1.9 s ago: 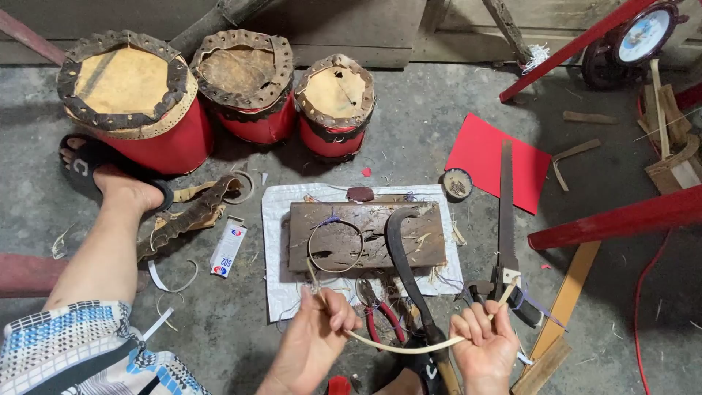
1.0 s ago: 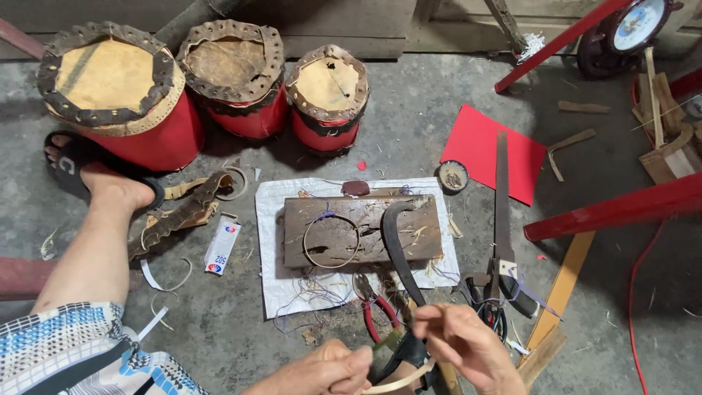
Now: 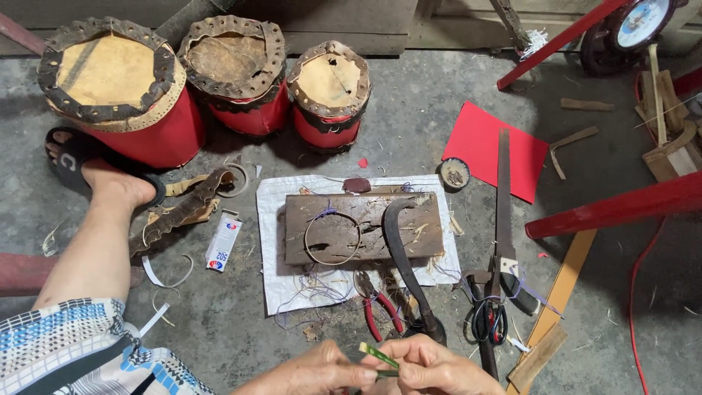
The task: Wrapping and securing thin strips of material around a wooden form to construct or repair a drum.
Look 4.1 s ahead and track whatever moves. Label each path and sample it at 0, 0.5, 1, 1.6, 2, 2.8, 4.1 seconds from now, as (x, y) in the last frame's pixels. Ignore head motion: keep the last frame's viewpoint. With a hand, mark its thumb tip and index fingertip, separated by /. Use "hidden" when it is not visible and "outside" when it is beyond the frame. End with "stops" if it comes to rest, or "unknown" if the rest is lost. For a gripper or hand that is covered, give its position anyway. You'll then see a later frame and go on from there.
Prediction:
thin bamboo strip: (382, 359) (386, 357) (383, 351) (379, 358) (363, 381) (343, 302) (332, 298)
left hand: (91, 143)/(122, 119) (93, 137)/(124, 114) (92, 138)/(116, 114) (84, 133)/(118, 114) (95, 140)/(119, 118) (78, 139)/(110, 116) (292, 254)/(297, 257)
right hand: (399, 368)/(362, 363) (408, 367)/(372, 376) (402, 361)/(377, 378) (396, 361)/(386, 385) (387, 336)/(375, 304) (358, 242)/(359, 250) (354, 230)/(360, 227)

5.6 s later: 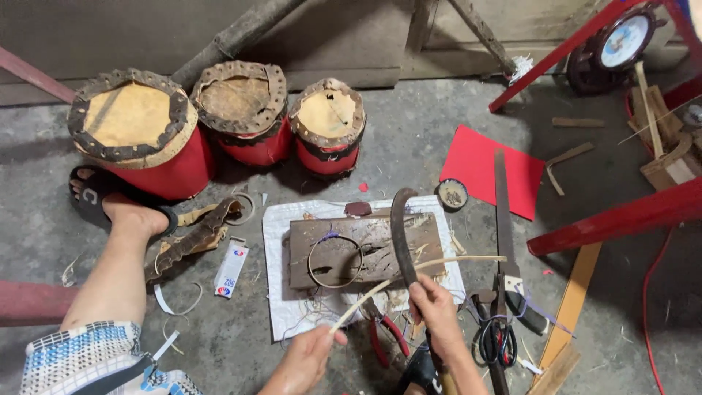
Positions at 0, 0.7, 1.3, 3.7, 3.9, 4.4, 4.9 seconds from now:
thin bamboo strip: (386, 283) (387, 260) (384, 265) (368, 331) (368, 273) (360, 243) (376, 258)
curved billhook knife with wooden handle: (416, 292) (402, 301) (368, 333) (462, 300) (405, 313) (386, 333) (403, 321)
left hand: (332, 332)/(344, 343) (341, 315)/(342, 335) (338, 328)/(338, 347) (111, 179)/(142, 162) (115, 179)/(136, 158) (117, 181)/(138, 160) (100, 168)/(137, 153)
right hand: (410, 287)/(404, 275) (397, 303)/(391, 297) (366, 333)/(378, 344) (436, 286)/(439, 291) (396, 308)/(393, 314) (376, 326)/(386, 336) (386, 317)/(396, 330)

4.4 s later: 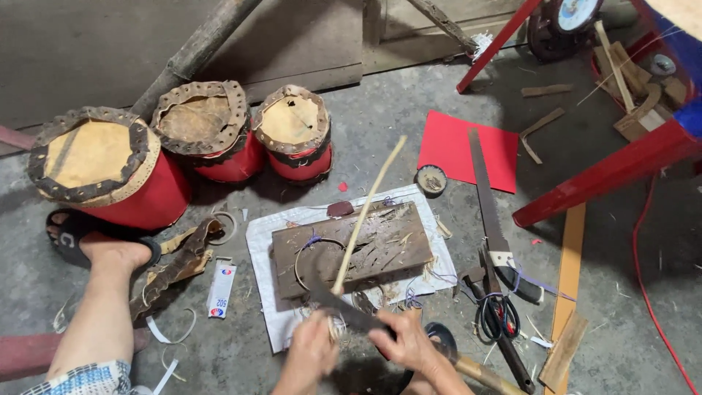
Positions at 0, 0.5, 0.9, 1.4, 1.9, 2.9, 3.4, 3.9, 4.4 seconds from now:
thin bamboo strip: (351, 244) (368, 256) (356, 250) (354, 267) (363, 278) (336, 300) (399, 293) (401, 286) (357, 261)
curved billhook knife with wooden handle: (384, 329) (399, 315) (377, 332) (388, 323) (408, 310) (420, 287) (413, 295) stops
left hand: (94, 220)/(114, 195) (73, 210)/(112, 189) (92, 217)/(111, 192) (92, 216)/(114, 193) (94, 217)/(116, 193) (95, 219)/(114, 196) (89, 220)/(110, 197) (91, 221)/(108, 194) (86, 217)/(105, 193)
right hand: (374, 324)/(386, 332) (381, 313)/(394, 325) (372, 328)/(382, 337) (375, 320)/(386, 330) (392, 307)/(392, 316) (398, 278)/(419, 279) (401, 296)/(401, 223) (405, 267)/(396, 282) (358, 345)/(332, 350)

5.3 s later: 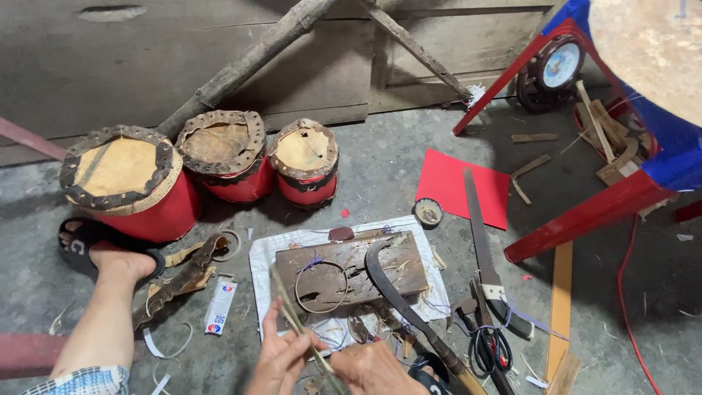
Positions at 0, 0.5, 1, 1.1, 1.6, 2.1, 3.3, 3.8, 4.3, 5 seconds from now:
thin bamboo strip: (307, 338) (272, 311) (266, 301) (273, 308) (323, 320) (328, 328) (337, 312) (322, 301) (350, 300) (360, 308)
left hand: (72, 217)/(113, 201) (98, 256)/(91, 216) (88, 224)/(117, 205) (92, 225)/(117, 205) (68, 222)/(111, 203) (62, 223)/(109, 204) (96, 224)/(119, 205) stops
right hand: (345, 379)/(345, 379) (350, 373)/(361, 376) (428, 314)/(447, 285) (397, 322)/(386, 299) (414, 309)/(408, 312) (408, 300)/(416, 280) (403, 290)/(414, 262) (409, 320)/(413, 311) (410, 322)/(412, 323) (404, 329)/(408, 328)

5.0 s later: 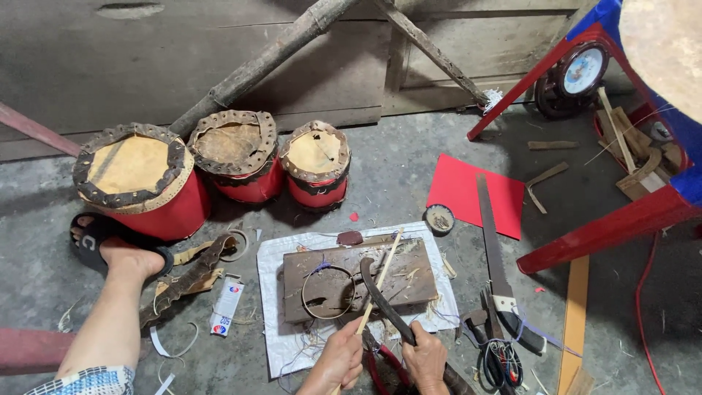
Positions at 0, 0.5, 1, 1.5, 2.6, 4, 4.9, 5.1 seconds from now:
thin bamboo strip: (365, 316) (367, 331) (362, 318) (371, 324) (362, 350) (358, 373) (367, 358) (324, 341)
curved billhook knife with wooden handle: (412, 337) (419, 330) (408, 337) (420, 330) (449, 330) (415, 333) (438, 323) (423, 324)
left hand: (105, 220)/(129, 201) (115, 225)/(130, 202) (117, 226)/(134, 202) (119, 223)/(136, 202) (112, 223)/(137, 202) (295, 345)/(303, 326) (99, 218)/(131, 199) (84, 215)/(124, 195)
right hand: (409, 339)/(414, 338) (418, 328)/(415, 333) (405, 338)/(410, 341) (416, 335)/(412, 332) (440, 328)/(437, 325) (414, 334)/(405, 328) (432, 325)/(435, 323) (416, 325)/(425, 327)

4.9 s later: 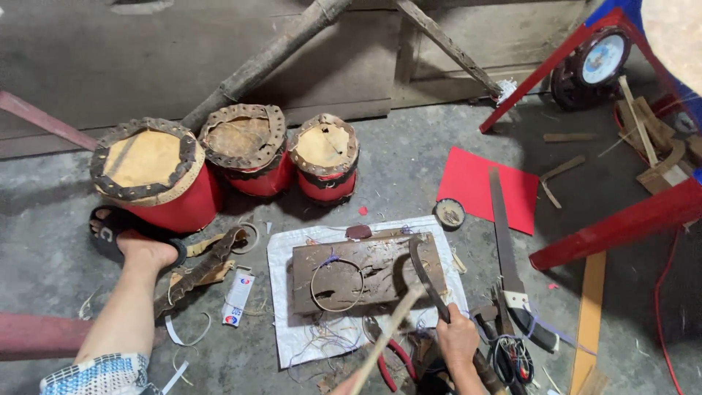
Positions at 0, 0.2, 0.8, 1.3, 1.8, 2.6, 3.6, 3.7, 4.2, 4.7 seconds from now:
thin bamboo strip: (376, 351) (334, 333) (407, 321) (363, 320) (366, 358) (371, 362) (360, 381) (360, 383) outside outside
curved billhook knife with wooden handle: (448, 318) (432, 319) (410, 316) stops
left hand: (117, 211)/(147, 192) (102, 208)/(140, 189) (103, 214)/(136, 198) (109, 216)/(137, 199) (118, 214)/(142, 195) (111, 215)/(136, 196) (105, 211)/(139, 192) (114, 212)/(145, 193) (106, 208)/(143, 191) (119, 213)/(148, 193)
right hand: (442, 320)/(446, 317) (426, 319)/(435, 322) (438, 292)/(414, 277) (454, 296)/(453, 280) (416, 303)/(415, 272) (408, 317)/(377, 301) (394, 326)/(381, 309) (393, 327)/(381, 309) (384, 336)/(382, 318) (389, 322)/(391, 328)

